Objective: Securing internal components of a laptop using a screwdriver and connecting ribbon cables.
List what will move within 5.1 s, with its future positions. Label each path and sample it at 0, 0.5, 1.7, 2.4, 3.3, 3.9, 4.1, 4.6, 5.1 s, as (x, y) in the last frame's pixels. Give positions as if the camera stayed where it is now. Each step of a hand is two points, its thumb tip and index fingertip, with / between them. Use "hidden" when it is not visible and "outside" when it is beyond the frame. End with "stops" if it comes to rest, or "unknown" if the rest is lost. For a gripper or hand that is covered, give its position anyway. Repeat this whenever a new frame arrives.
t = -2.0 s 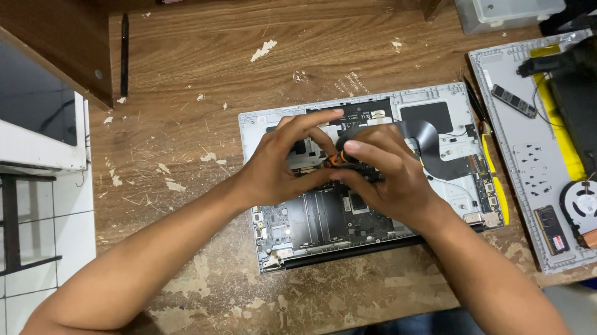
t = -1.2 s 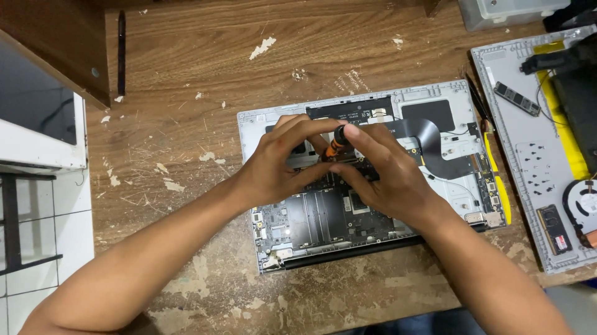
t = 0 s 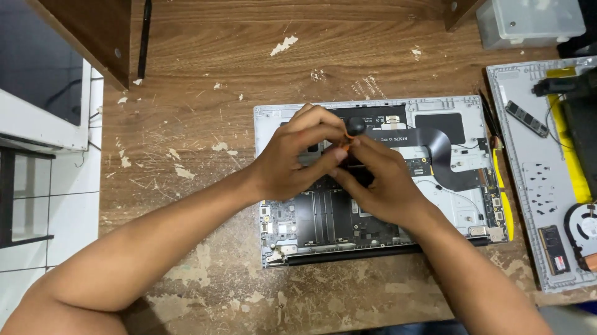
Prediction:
orange and black screwdriver: (348, 140) (355, 139) (347, 136) (345, 146) (350, 148) (344, 149) (342, 147) (354, 146) (350, 153)
left hand: (346, 152)/(346, 149) (349, 150)/(360, 139) (350, 153)/(346, 147) (356, 165)/(345, 149) (353, 164)/(346, 151) (354, 165)/(337, 153) (355, 166)/(354, 148) (354, 171)/(348, 154) (355, 170)/(343, 155)
right hand: (336, 166)/(332, 154) (346, 167)/(343, 156) (337, 166)/(339, 162) (337, 167)/(344, 157) (340, 170)/(333, 153) (340, 167)/(347, 159) (343, 169)/(335, 161) (340, 168)/(331, 165) (340, 166)/(334, 158)

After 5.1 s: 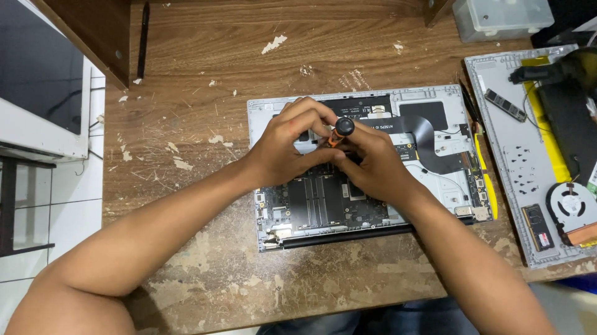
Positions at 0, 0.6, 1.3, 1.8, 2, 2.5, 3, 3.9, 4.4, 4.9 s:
left hand: (342, 152)/(330, 138) (340, 147)/(335, 131) (337, 141)/(339, 140) (339, 142)/(338, 135) (339, 142)/(329, 138) (343, 157)/(330, 135) (341, 151)/(328, 135) (337, 143)/(338, 138) (336, 143)/(342, 126) (342, 149)/(339, 129)

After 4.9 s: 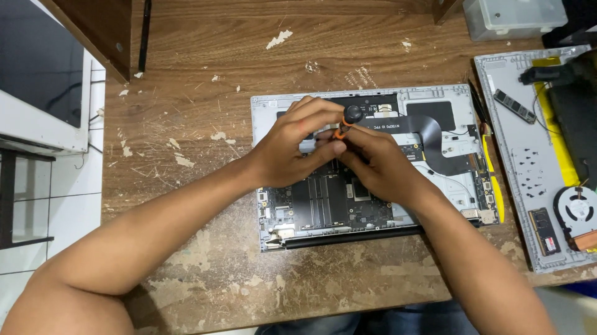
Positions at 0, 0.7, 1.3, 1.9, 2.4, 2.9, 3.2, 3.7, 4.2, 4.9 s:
orange and black screwdriver: (343, 128) (345, 131) (345, 135) (342, 136) (346, 137) (346, 131) (345, 138) (340, 140) (336, 140) (340, 135)
left hand: (350, 149)/(346, 128) (345, 145)/(339, 139) (348, 147)/(339, 138) (347, 148)/(336, 139) (348, 148)/(343, 138) (346, 145)/(343, 140) (351, 155)/(341, 136) (349, 155)/(333, 139) (348, 154)/(332, 142) (348, 153)/(339, 138)

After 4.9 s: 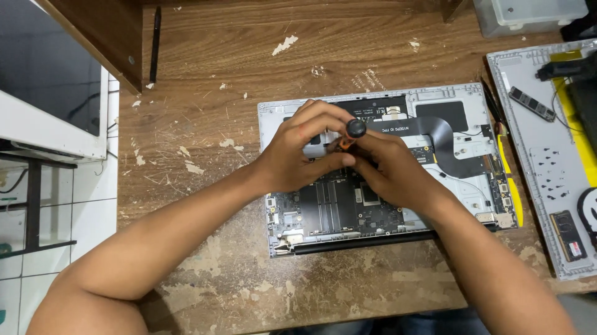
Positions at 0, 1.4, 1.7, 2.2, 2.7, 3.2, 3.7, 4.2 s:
orange and black screwdriver: (348, 140) (353, 141) (343, 139) (342, 144) (346, 130) (320, 104) (316, 110) (322, 115)
left hand: (356, 158)/(346, 142) (353, 152)/(352, 143) (357, 158)/(342, 141) (357, 157)/(334, 145) (350, 141)/(346, 134) (328, 115)/(330, 106) (326, 117)/(327, 108) (334, 127)/(334, 118)
right hand: (345, 155)/(334, 151) (347, 160)/(340, 157) (347, 157)/(337, 149) (344, 157)/(342, 151) (352, 156)/(336, 145) (348, 161)/(341, 134) (347, 159)/(348, 153) (346, 162)/(347, 160)

